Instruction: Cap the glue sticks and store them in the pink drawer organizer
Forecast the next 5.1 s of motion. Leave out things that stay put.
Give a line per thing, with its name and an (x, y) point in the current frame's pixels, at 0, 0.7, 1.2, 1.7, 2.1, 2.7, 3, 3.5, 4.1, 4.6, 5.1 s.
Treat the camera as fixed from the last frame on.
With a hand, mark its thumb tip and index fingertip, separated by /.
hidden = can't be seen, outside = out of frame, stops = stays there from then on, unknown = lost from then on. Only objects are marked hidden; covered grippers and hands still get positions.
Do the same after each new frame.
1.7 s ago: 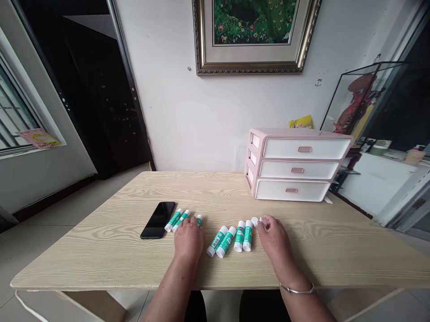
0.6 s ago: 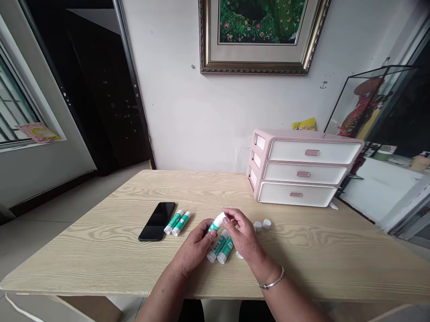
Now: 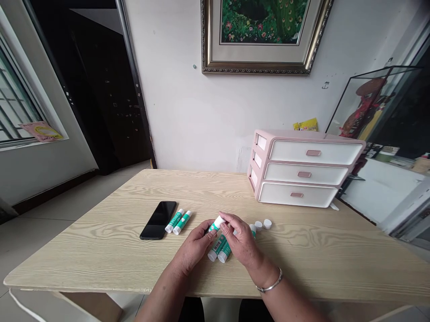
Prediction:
green and white glue stick: (214, 228) (201, 233) (199, 234) (204, 227) (215, 236) (214, 240) stops
green and white glue stick: (182, 222) (182, 222) (182, 222) (182, 222) (182, 222) (182, 222) (190, 218) (204, 209) (209, 211) (209, 213) (203, 215)
small white glue cap: (220, 220) (203, 223) (202, 225) (209, 219) (220, 228) stops
small white glue cap: (267, 224) (267, 224) (267, 224) (267, 224) (267, 224) (266, 224) (267, 222) (241, 205) (219, 207) (215, 211) (205, 211)
left hand: (219, 229)/(222, 225) (202, 219)/(206, 236) (200, 222)/(200, 240) (210, 223)/(206, 232) (213, 230)/(213, 233) (187, 225)/(186, 218) (188, 221)/(191, 218) (204, 214)/(207, 209) (210, 223)/(215, 219) (213, 223)/(216, 224) (205, 208)/(204, 228)
right hand: (223, 224)/(218, 212) (234, 221)/(231, 216) (254, 214)/(249, 212) (271, 212)/(267, 210) (270, 221)/(265, 214) (266, 226)/(261, 219) (265, 222)/(263, 216) (241, 206)/(239, 198) (223, 211)/(221, 203) (218, 218)/(213, 207) (228, 212)/(226, 203)

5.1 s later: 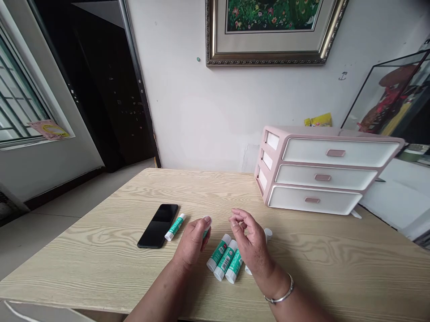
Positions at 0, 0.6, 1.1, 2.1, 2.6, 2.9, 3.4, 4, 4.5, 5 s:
green and white glue stick: (205, 232) (205, 227) (215, 246) (212, 251) stops
green and white glue stick: (175, 227) (175, 227) (175, 227) (181, 221) (203, 221) (209, 226) (214, 231) (214, 234) (211, 230) (194, 232)
small white glue cap: (208, 221) (210, 220) (220, 235) stops
small white glue cap: (268, 233) hidden hidden hidden (246, 216) (235, 218) (227, 223) (223, 228) (216, 223) (196, 218)
left hand: (208, 216)/(207, 240) (213, 219)/(205, 234) (211, 223)/(206, 237) (181, 227)/(180, 220) (209, 224)/(207, 212) (216, 232)/(215, 222) (221, 238)/(221, 228) (222, 241)/(223, 230) (218, 236)/(219, 231) (192, 212)/(199, 237)
right hand: (234, 221)/(232, 211) (246, 213)/(242, 208) (265, 205)/(261, 202) (263, 227)/(263, 230) (247, 212)/(244, 209) (237, 220)/(233, 212) (231, 227)/(227, 217) (228, 230)/(224, 221) (230, 229)/(228, 218) (235, 224)/(232, 223)

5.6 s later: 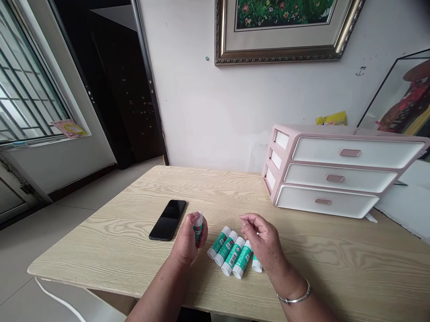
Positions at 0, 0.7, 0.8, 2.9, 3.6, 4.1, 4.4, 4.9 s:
green and white glue stick: (198, 232) (204, 221) (206, 222) (214, 243) stops
pair of green and white glue sticks: (258, 260) (258, 260) (258, 260) (258, 260) (258, 260) (266, 259) (265, 254) (300, 203)
small white glue cap: (199, 219) (209, 213) (211, 216) (220, 231) stops
white drawer with pink handle: (324, 201) (324, 201) (324, 201) (328, 208) (348, 226) stops
left hand: (199, 212)/(202, 233) (208, 211)/(205, 229) (212, 217)/(205, 229) (212, 223)/(207, 235) (213, 224)/(207, 236) stops
right hand: (243, 222)/(240, 221) (246, 218)/(243, 218) (248, 217)/(245, 216) (327, 203)/(320, 207) (332, 231)/(335, 238) (256, 252)/(260, 236) (269, 256)/(263, 234) (304, 209)/(296, 186)

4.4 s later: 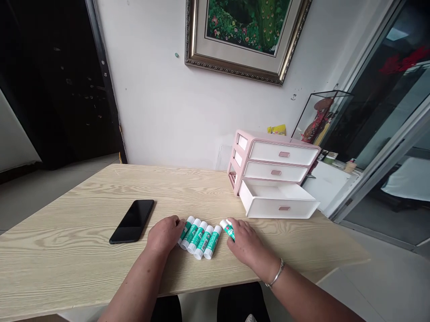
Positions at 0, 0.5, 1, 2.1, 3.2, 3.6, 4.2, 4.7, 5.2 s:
pair of green and white glue sticks: (230, 231) (254, 189) (262, 189) (255, 191) stops
pair of green and white glue sticks: (208, 242) (208, 242) (208, 242) (202, 238) (224, 221) (261, 181) (264, 189) stops
small white glue cap: (191, 219) (191, 219) (191, 219) (191, 219) (191, 219) (191, 219) (191, 219) (191, 219) (182, 221)
left hand: (184, 219)/(179, 231) (183, 220)/(179, 231) (184, 219)/(179, 230) (183, 220)/(180, 231) (176, 233)/(176, 243) (177, 232)/(177, 243) (177, 233)/(176, 242) (177, 235)/(177, 244) (179, 238)/(183, 244)
right hand: (232, 236)/(228, 220) (257, 195)/(252, 178) (263, 195)/(260, 192) (199, 243)/(205, 224) (229, 227)/(220, 211) (263, 188)/(257, 179) (259, 187)/(259, 179) (198, 237)/(207, 223) (187, 235)/(194, 225)

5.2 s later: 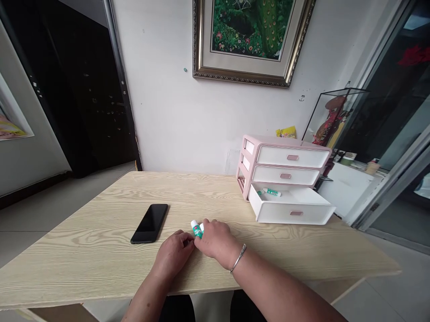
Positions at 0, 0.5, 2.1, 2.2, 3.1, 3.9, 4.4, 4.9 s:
white drawer with pink handle: (292, 208) (292, 208) (292, 208) (292, 208) (279, 195) stops
left hand: (192, 240)/(195, 246) (192, 240)/(193, 246) (192, 237)/(192, 245) (191, 237)/(192, 245) (191, 238)/(192, 246) (200, 208)/(193, 171) (200, 209)/(194, 172) (197, 209)/(194, 175)
right hand: (198, 238)/(205, 228) (211, 239)/(209, 227) unknown

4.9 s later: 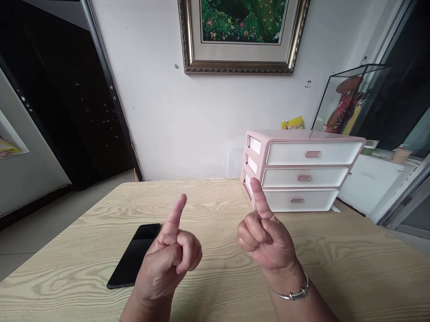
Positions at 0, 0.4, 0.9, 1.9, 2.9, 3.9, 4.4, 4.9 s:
white drawer with pink handle: (298, 201) (298, 201) (298, 201) (298, 201) (298, 201) (300, 202) (300, 204) (307, 211)
left hand: (185, 250)/(180, 195) (186, 249)/(177, 195) (186, 252)/(174, 195) (185, 249)/(174, 195) (192, 230)/(195, 213) (189, 251)/(187, 261) (187, 249)/(186, 260) (188, 253)/(187, 264)
right hand: (258, 220)/(249, 180) (252, 225)/(246, 182) (255, 226)/(252, 184) (257, 225)/(256, 185) (238, 215)/(235, 200) (294, 202)/(293, 203) (298, 203)/(297, 207) (303, 212)/(308, 219)

